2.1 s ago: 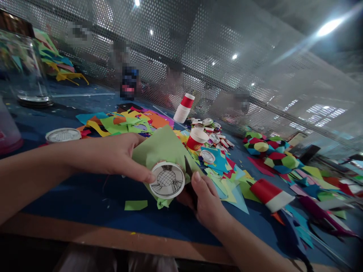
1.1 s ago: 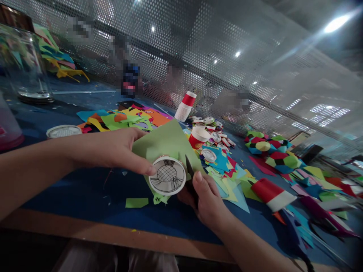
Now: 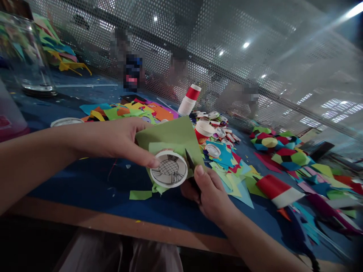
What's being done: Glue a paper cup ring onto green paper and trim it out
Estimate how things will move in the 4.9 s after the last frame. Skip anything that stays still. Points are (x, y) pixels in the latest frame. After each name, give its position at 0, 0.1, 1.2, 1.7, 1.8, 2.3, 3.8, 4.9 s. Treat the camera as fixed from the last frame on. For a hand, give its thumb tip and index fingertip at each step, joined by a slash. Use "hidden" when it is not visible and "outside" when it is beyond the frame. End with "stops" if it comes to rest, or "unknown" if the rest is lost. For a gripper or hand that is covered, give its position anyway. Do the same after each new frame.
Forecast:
white paper cup ring with turtle drawing: (168, 169) (169, 171) (168, 172) (165, 167) (165, 166) (167, 167) (163, 173) (161, 180)
light green paper sheet: (171, 137) (171, 137) (171, 142) (174, 140) (174, 140) (174, 140) (176, 147) (169, 152)
dark scissors: (192, 171) (190, 171) (192, 171) (190, 170) (190, 170) (190, 169) (184, 169) (183, 171)
left hand: (163, 165)/(172, 156) (163, 165)/(171, 157) (162, 170)/(160, 162) (163, 160)/(173, 155) (162, 160)/(173, 154) (163, 161)/(174, 152) (163, 166)/(169, 164) (160, 176)/(161, 164)
right hand: (194, 163)/(191, 185) (193, 163)/(191, 185) (190, 164)/(187, 188) (192, 162)/(186, 184) (192, 162)/(185, 183) (192, 161)/(188, 186) (186, 165)/(185, 187) (182, 166)/(181, 187)

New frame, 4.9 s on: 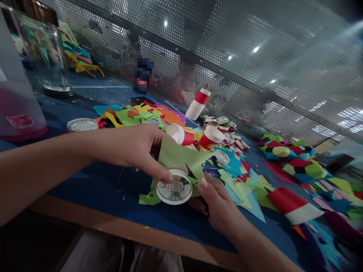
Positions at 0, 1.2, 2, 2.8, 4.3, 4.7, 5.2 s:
white paper cup ring with turtle drawing: (175, 187) (182, 161) (178, 125) (187, 157) (186, 170) (185, 171) (183, 178)
light green paper sheet: (183, 159) (200, 140) (196, 106) (214, 143) (213, 154) (212, 157) (207, 165)
dark scissors: (196, 179) (207, 177) (212, 168) (209, 178) (208, 175) (207, 175) (203, 179)
left hand: (174, 183)/(174, 170) (177, 165)/(178, 154) (175, 126)/(173, 123) (184, 157)/(179, 154) (183, 170)/(183, 165) (180, 171)/(183, 165) (178, 178)/(182, 175)
right hand: (197, 174)/(192, 195) (206, 162)/(202, 186) (220, 159)/(202, 171) (214, 165)/(192, 182) (210, 169)/(207, 200) (209, 171)/(208, 201) (204, 171)/(202, 195)

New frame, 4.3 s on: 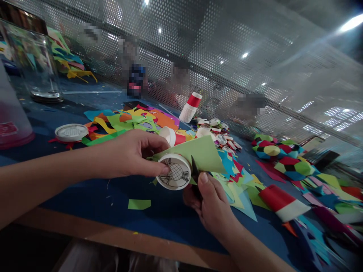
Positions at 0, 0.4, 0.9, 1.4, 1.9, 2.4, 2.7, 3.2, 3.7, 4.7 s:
white paper cup ring with turtle drawing: (174, 172) (173, 173) (170, 180) (167, 186) (165, 184) (166, 182) (166, 180) (167, 180) (167, 182) (163, 189)
light green paper sheet: (199, 155) (198, 158) (193, 166) (191, 169) (190, 169) (189, 167) (187, 165) (188, 166) (166, 214) (165, 213)
dark scissors: (196, 176) (194, 176) (191, 181) (187, 185) (187, 187) (187, 183) (188, 181) (188, 181) (188, 184) (183, 184)
left hand: (170, 172)/(171, 167) (167, 173)/(170, 168) (165, 180)/(170, 177) (165, 183)/(164, 184) (164, 180)/(169, 171) (168, 178)/(166, 158) (169, 178)/(166, 158) (170, 176)/(168, 157) (173, 178)/(169, 158) (170, 185)/(174, 158)
right hand: (196, 170)/(196, 201) (196, 172)/(197, 202) (191, 173)/(191, 196) (186, 176)/(190, 202) (185, 175)/(189, 202) (186, 173)/(189, 202) (189, 171)/(188, 203) (186, 170)/(189, 200) (188, 172)/(186, 198) (182, 176)/(185, 199)

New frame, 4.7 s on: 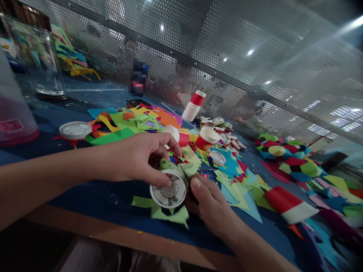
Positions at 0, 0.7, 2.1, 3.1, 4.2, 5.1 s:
white paper cup ring with turtle drawing: (168, 189) (166, 191) (177, 180) (173, 176) stops
light green paper sheet: (170, 214) (161, 211) (181, 208) (166, 200) stops
dark scissors: (188, 184) (187, 185) (194, 175) (193, 176) (195, 174) (194, 178)
left hand: (175, 185)/(178, 158) (174, 186)/(179, 157) (178, 187)/(177, 172) (179, 177)/(172, 173) (176, 174)/(168, 165) (175, 175)/(183, 155)
right hand: (187, 176)/(190, 199) (185, 176)/(189, 199) (194, 169)/(190, 193) (192, 167)/(190, 190) (194, 166)/(190, 191) (193, 168)/(192, 193)

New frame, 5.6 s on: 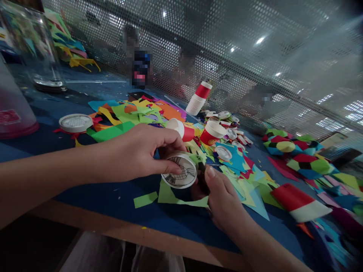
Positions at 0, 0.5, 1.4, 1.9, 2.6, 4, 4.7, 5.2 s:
left hand: (184, 170)/(179, 160) (185, 174)/(178, 163) (184, 168)/(177, 159) (186, 172)/(180, 164) (182, 171)/(184, 149) (186, 157)/(178, 147) (189, 164)/(179, 155) (191, 165)/(180, 155)
right hand: (200, 163)/(195, 186) (200, 163)/(200, 188) (199, 166)/(195, 191) (204, 166)/(199, 195) (198, 168)/(196, 195) (201, 163)/(192, 185) (199, 163)/(194, 185) (198, 162)/(195, 183)

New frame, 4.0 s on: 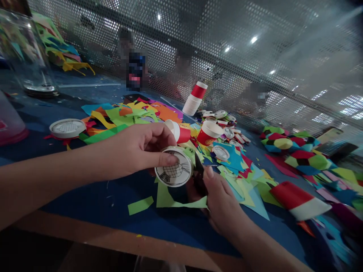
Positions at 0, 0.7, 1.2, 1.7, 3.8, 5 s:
white paper cup ring with turtle drawing: (173, 167) (174, 173) (177, 175) (174, 167) (173, 136) (174, 162)
left hand: (180, 159)/(172, 150) (183, 167)/(173, 158) (185, 168)/(174, 157) (180, 165)/(172, 153) (177, 149)/(163, 125) (174, 146)/(166, 143)

